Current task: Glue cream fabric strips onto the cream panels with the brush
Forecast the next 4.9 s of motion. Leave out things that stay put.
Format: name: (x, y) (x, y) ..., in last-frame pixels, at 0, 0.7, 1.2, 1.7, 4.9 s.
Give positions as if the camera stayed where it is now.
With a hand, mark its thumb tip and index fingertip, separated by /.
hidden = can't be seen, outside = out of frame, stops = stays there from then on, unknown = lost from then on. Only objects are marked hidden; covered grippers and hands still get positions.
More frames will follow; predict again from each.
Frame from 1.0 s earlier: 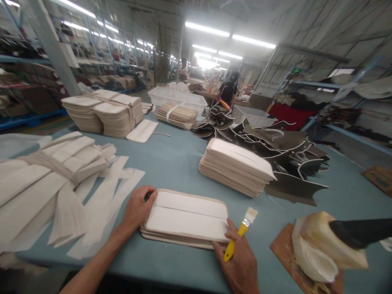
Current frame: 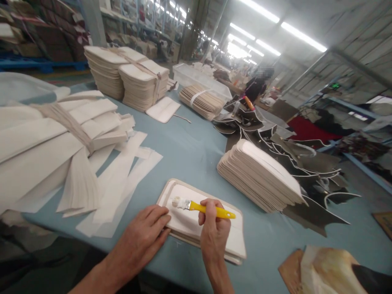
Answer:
yellow-handled glue brush: (201, 208) (223, 216) (266, 234) (256, 229) (230, 223)
right hand: (211, 198)/(201, 207) (229, 209)/(219, 215) (273, 227)/(261, 232) (258, 222)/(252, 232) (220, 217)/(205, 214)

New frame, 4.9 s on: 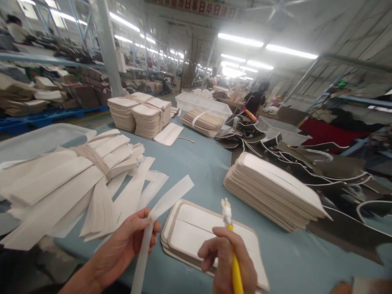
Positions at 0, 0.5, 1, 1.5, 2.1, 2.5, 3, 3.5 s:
yellow-handled glue brush: (232, 241) (205, 238) (223, 240) (213, 225) (206, 221) (204, 221) (203, 220) (217, 223)
cream fabric strip: (153, 217) (182, 239) (209, 236) (205, 240) (197, 233) (193, 233) (196, 232) (205, 231)
left hand: (153, 219)/(150, 222) (178, 252)/(179, 252) (221, 279)/(217, 271) unknown
right hand: (220, 234)/(208, 233) (189, 223)/(192, 234) (208, 229)/(212, 237) (215, 233)/(209, 230) (205, 227)/(200, 226) (206, 229)/(199, 226) (205, 227)/(198, 225) (214, 227)/(210, 228)

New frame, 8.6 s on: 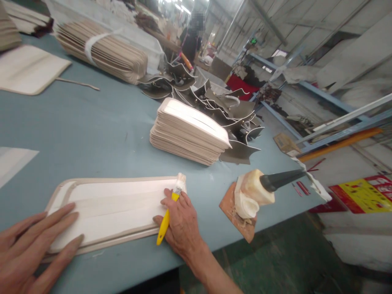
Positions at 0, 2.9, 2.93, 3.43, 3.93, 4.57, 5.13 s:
yellow-handled glue brush: (171, 206) (126, 220) (132, 219) (176, 221) (182, 217) (183, 208) (183, 206)
right hand: (155, 215)/(160, 205) (93, 257)/(115, 221) (98, 255)/(120, 220) (155, 234)/(162, 219) (170, 221)/(172, 213) (173, 208)/(171, 202) (174, 208)/(171, 202)

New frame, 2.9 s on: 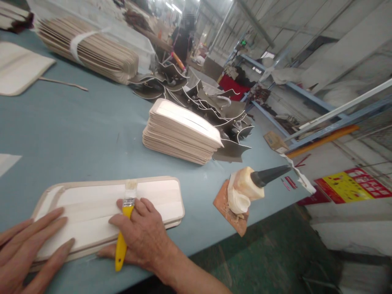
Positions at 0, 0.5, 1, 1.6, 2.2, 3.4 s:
yellow-handled glue brush: (126, 220) (170, 220) (176, 216) (177, 207) (178, 205) (159, 220)
cream fabric strip: (107, 208) (115, 213) stops
right hand: (91, 259)/(113, 223) (149, 234)/(157, 219) (165, 220)/(167, 212) (168, 207)/(165, 202) (168, 207)/(166, 202) (136, 245)/(148, 215)

